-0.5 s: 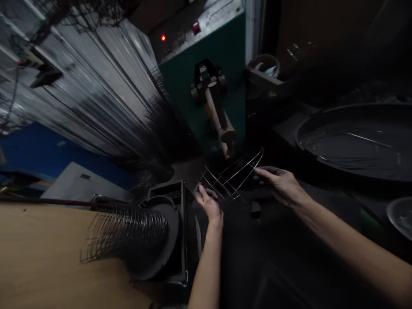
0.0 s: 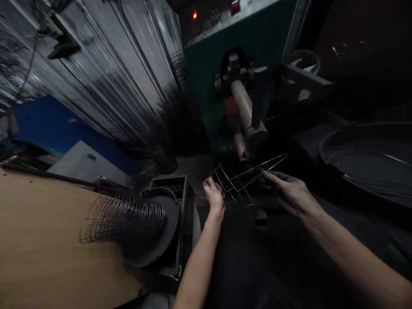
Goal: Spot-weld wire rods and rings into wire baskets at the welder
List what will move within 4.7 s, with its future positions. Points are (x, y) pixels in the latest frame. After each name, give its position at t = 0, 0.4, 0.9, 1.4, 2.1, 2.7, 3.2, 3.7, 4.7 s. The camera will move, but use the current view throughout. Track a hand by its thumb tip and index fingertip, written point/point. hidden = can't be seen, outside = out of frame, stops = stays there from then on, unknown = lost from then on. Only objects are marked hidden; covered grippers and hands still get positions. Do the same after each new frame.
round wire basket with handle: (238, 183) (238, 182) (236, 181) (234, 178) (238, 188) (248, 202) (255, 212) (242, 191) (233, 180)
left hand: (209, 176)/(212, 180) (211, 174)/(213, 177) (210, 170)/(212, 174) (209, 166)/(210, 175) (247, 212)/(240, 205) unknown
right hand: (259, 172)/(263, 173) (256, 171)/(261, 170) (255, 165)/(257, 166) (266, 167)/(268, 168) (254, 180)/(255, 178) (349, 240)/(340, 233) outside unknown

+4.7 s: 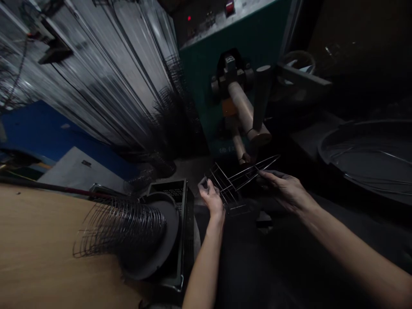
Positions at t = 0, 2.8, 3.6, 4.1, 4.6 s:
round wire basket with handle: (235, 185) (95, 239) hidden hidden hidden
round wire basket frame: hidden hidden hidden (288, 250) (274, 238)
left hand: (209, 176)/(208, 182) (89, 260)/(88, 253) unknown

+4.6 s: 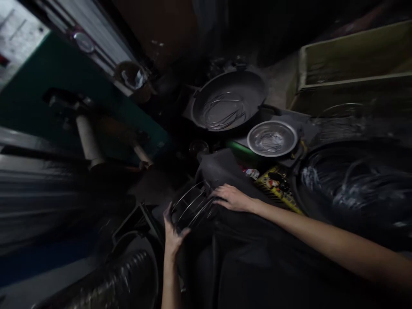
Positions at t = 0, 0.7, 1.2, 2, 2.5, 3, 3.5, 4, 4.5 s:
round wire basket frame: (191, 207) (195, 200) (198, 200) (193, 203) (200, 198) (200, 198) (181, 189) (172, 175) (167, 171)
curved wire handle: hidden hidden hidden hidden (194, 70) (159, 170) (155, 169) (145, 169) (143, 174)
left hand: (189, 223)/(175, 202) (198, 223)/(172, 205) (190, 215)/(177, 205) (185, 217)/(176, 203) (166, 187)/(168, 174) (170, 194)/(182, 191) (171, 198)/(146, 192) (159, 185)/(133, 180) (155, 183)/(129, 177)
right hand: (215, 201)/(210, 196) (203, 199)/(199, 188) (201, 171)/(201, 166) (232, 115)/(230, 116) (195, 71)/(197, 73) (161, 172)/(162, 176) (151, 170)/(149, 170) (142, 164)/(138, 164) (137, 166)/(136, 163)

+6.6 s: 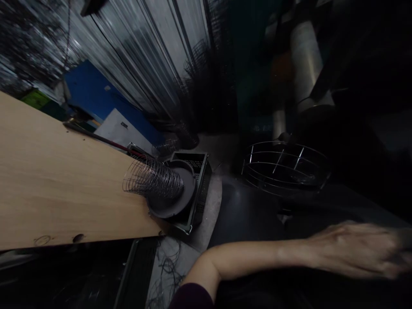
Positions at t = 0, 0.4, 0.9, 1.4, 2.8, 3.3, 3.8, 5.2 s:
round wire basket frame: (285, 167) (285, 166) (289, 163) (286, 166) (280, 167) (408, 273) (339, 237) (278, 220)
curved wire handle: hidden hidden (326, 124) (296, 137) (302, 135) (363, 172) (322, 173) (305, 178)
left hand: outside (347, 210)/(354, 207) (272, 162)/(258, 131) (260, 158)/(248, 138) (261, 159)/(255, 144) unknown

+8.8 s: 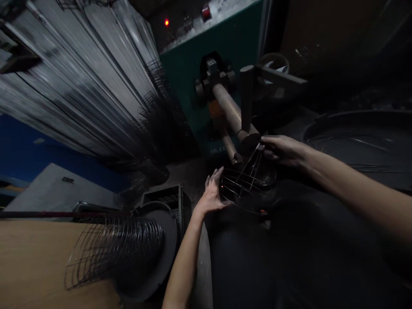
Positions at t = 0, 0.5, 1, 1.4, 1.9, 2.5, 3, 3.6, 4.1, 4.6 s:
round wire basket frame: (248, 185) (280, 219) (308, 267) outside outside outside (300, 288) (294, 275) (292, 266) (299, 269)
curved wire handle: (257, 154) (278, 188) (283, 190) (281, 205) (270, 200) (256, 191) (243, 163) (243, 162) (243, 163) (257, 162)
left hand: (236, 203)/(226, 169) (269, 193)/(270, 196) (265, 202)/(262, 202) (253, 211)/(260, 202) (250, 207)/(259, 198) (247, 199)/(248, 191) (234, 172)/(236, 165) (233, 170)/(233, 166) (232, 168)/(230, 167) (237, 167)/(236, 169)
right hand: (261, 140)/(262, 144) (256, 221)/(258, 230) (337, 201)/(300, 187) (311, 221)/(303, 217) (297, 214)/(277, 196) (285, 199)/(263, 185) (264, 169)/(253, 161) (257, 165)/(255, 163) (255, 164)/(255, 165) (274, 166)/(272, 173)

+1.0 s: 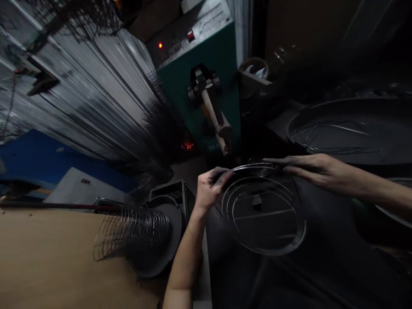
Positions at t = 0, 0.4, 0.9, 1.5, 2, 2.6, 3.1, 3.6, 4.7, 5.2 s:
round wire basket frame: (263, 213) (285, 281) (286, 277) (284, 269) (272, 241) (269, 233) (268, 227) (272, 228) (228, 195) (228, 170)
curved wire handle: (248, 166) (261, 184) (256, 182) (243, 176) (230, 153) (230, 153) (230, 153) (240, 151) (250, 156) (257, 151)
left hand: (233, 173)/(235, 175) (239, 191)/(246, 184) (239, 190)/(247, 182) (235, 183)/(237, 176) (222, 161)/(225, 156) (221, 159)/(222, 156) (220, 158)/(220, 158) (224, 157)/(225, 159) (203, 187)/(204, 199) (209, 173)/(212, 183)
right hand: (281, 168)/(263, 164) (282, 193)/(279, 192) (276, 191)/(262, 179) (264, 179)/(249, 171) (246, 156)/(239, 152) (240, 154)/(240, 153) (238, 153)/(241, 154) (253, 153)/(254, 159) (409, 190)/outside unknown

